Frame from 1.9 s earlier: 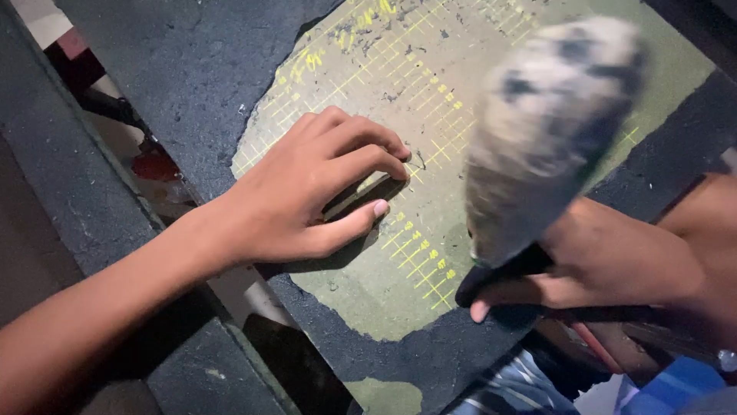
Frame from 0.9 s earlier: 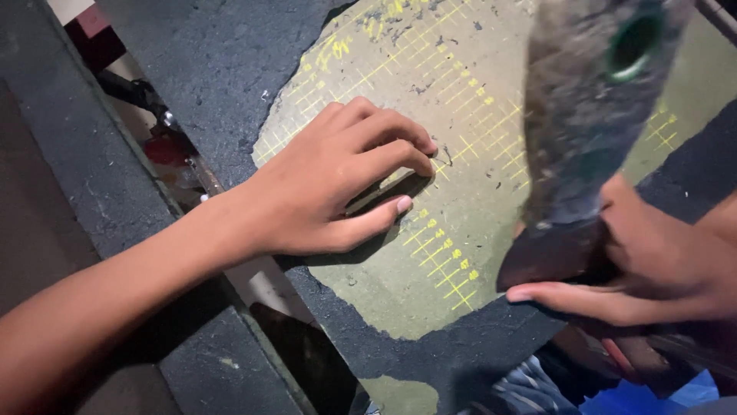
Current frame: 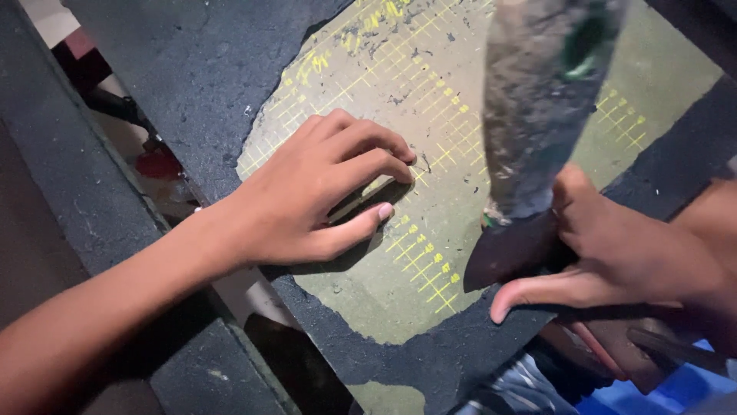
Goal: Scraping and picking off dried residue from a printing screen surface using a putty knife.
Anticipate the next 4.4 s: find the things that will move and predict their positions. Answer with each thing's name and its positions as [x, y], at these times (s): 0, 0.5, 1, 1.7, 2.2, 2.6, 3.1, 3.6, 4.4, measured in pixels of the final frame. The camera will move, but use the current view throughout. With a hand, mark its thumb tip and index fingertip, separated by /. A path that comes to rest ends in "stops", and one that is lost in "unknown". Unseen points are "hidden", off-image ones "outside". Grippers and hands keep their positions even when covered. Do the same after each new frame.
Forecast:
putty knife with paint-crusted handle: [524, 179] [496, 187] [678, 71] outside [417, 22] outside [419, 86] [424, 99] [440, 94]
left hand: [387, 209]/[405, 186] [388, 208]/[404, 184] [388, 208]/[407, 186] [409, 185]/[390, 90] [382, 131]/[374, 129] [397, 142]/[371, 150] [385, 145]/[343, 161] [408, 181]/[358, 169] [319, 179]/[341, 178]
right hand: [504, 313]/[510, 197] [501, 302]/[496, 210] [606, 201]/[605, 157] [461, 134]/outside [413, 61]/[424, 52] [433, 38]/[455, 26] [450, 115]/[463, 111] [434, 146]/[474, 109] [499, 122]/[468, 129]

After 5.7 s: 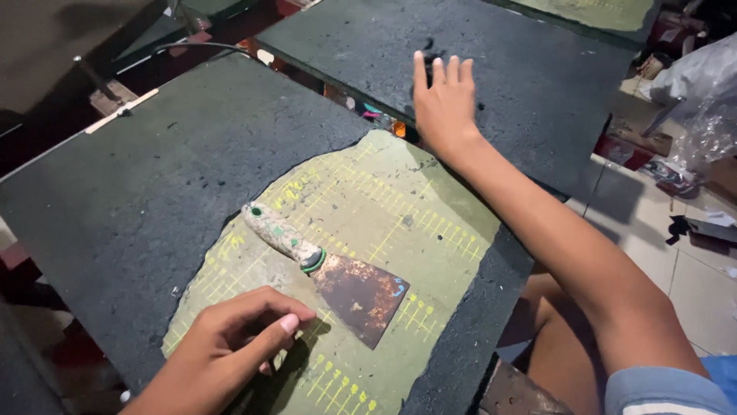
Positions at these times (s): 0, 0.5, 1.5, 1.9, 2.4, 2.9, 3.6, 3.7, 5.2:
putty knife with paint-crusted handle: [322, 267] [322, 267] [329, 250] [373, 97] [409, 150] [403, 141] [381, 127] [377, 125] [368, 144]
left hand: [292, 315]/[316, 323] [291, 314]/[313, 320] [291, 313]/[310, 317] [285, 316]/[297, 325] [290, 318]/[304, 325] [299, 321]/[315, 326] stops
right hand: [426, 104]/[418, 52] [425, 71]/[413, 51] [351, 201]/[292, 214] [402, 108]/[398, 83] [421, 155]/[445, 153] [406, 146]/[441, 151] [381, 133]/[375, 91] [384, 139]/[385, 122] [419, 158]/[366, 129]

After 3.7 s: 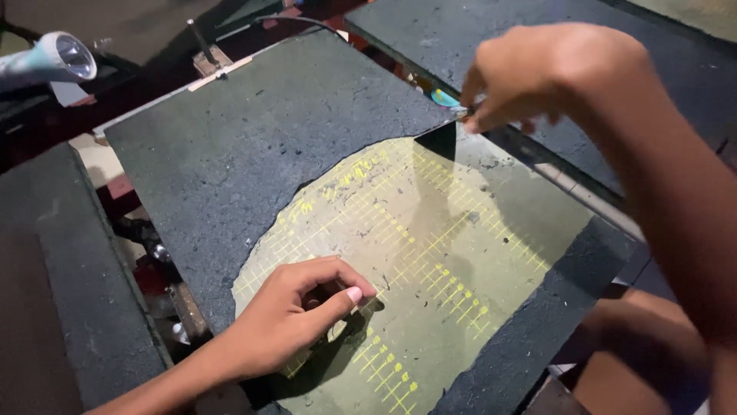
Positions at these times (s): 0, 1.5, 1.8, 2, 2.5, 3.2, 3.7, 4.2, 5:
putty knife with paint-crusted handle: [463, 115] [446, 134] [489, 115] [474, 127] [449, 137] [530, 86] [576, 99] [558, 88] [582, 90]
left hand: [358, 290]/[371, 301] [359, 288]/[370, 298] [351, 285]/[364, 293] [349, 285]/[364, 294] [357, 294]/[367, 300] [386, 300]/[387, 302] [437, 125]/[428, 125] [417, 135]/[421, 123] [445, 128]/[419, 128]
right hand: [467, 130]/[469, 113] [497, 156]/[444, 120] [481, 146]/[458, 129] [461, 155]/[438, 114] [454, 152]/[443, 133] [533, 103]/[526, 59] [591, 60]/[536, 51] [606, 76]/[550, 38] [560, 100]/[535, 65]

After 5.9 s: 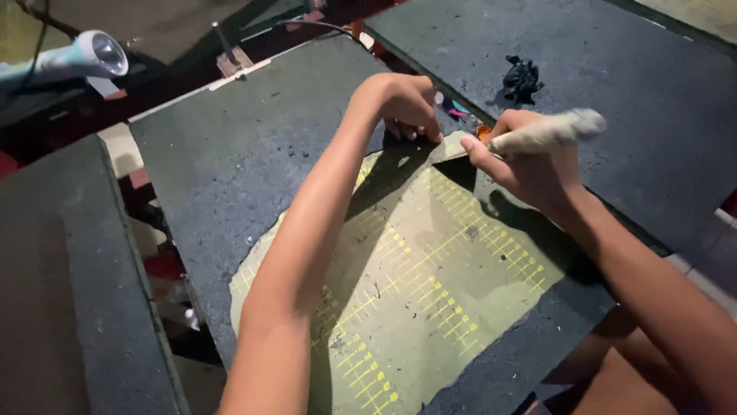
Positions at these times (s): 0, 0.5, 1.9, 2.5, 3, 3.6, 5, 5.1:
putty knife with paint-crusted handle: [512, 142] [492, 175] [495, 156] [494, 134] [535, 141] [494, 157] [515, 143] [512, 142]
left hand: [440, 137]/[418, 134] [438, 138]/[421, 135] [335, 232]/[334, 206] [336, 233]/[333, 209] [337, 233]/[334, 213] [342, 232]/[334, 202] [341, 235]/[336, 214] [344, 236]/[336, 213]
right hand: [466, 143]/[503, 154] [496, 147]/[454, 147] [448, 149]/[449, 145] [438, 148]/[444, 143] [468, 145]/[483, 145] [435, 153]/[459, 158] [462, 142]/[467, 149] [457, 139]/[472, 147]

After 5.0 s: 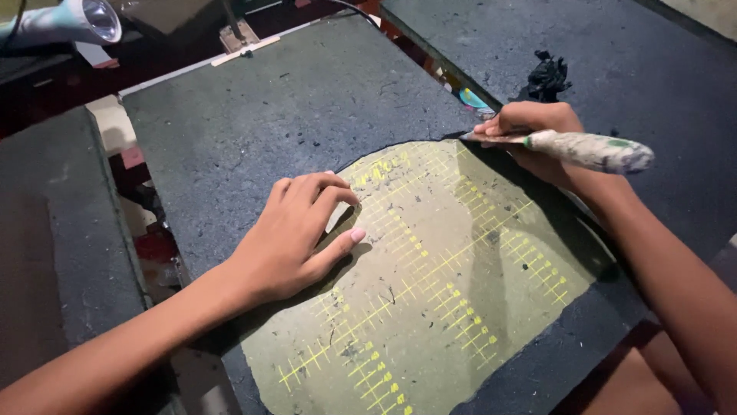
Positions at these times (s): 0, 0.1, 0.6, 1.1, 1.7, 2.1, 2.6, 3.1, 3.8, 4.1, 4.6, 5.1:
putty knife with paint-crusted handle: [547, 143] [544, 142] [572, 118] [543, 142] [552, 137] [563, 102] [549, 138] [589, 106] [548, 132] [570, 123] [560, 129] [576, 123]
right hand: [489, 138]/[493, 146] [483, 134]/[499, 144] [497, 134]/[505, 135] [487, 131]/[520, 144] [495, 133]/[506, 138] [494, 125]/[525, 132] [493, 127]/[530, 142] [545, 132]/[533, 134] [496, 127]/[519, 138] [527, 129]/[547, 144] [518, 136]/[529, 141] [523, 129]/[542, 140]

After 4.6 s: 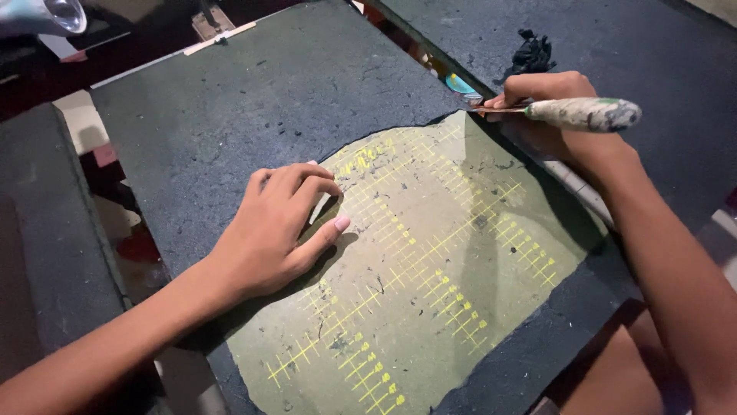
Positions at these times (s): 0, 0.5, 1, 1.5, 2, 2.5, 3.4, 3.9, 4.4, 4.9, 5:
putty knife with paint-crusted handle: [545, 111] [560, 104] [568, 97] [562, 104] [560, 99] [562, 102] [560, 104] [562, 93] [557, 105] [566, 93] [556, 102]
right hand: [503, 120]/[514, 124] [508, 113]/[527, 123] [506, 108]/[525, 116] [503, 112]/[524, 121] [492, 110]/[510, 118] [499, 114]/[511, 123] [495, 113]/[508, 116] [498, 103]/[515, 116] [489, 109]/[527, 123] [498, 110]/[508, 113] [492, 112]/[500, 116]

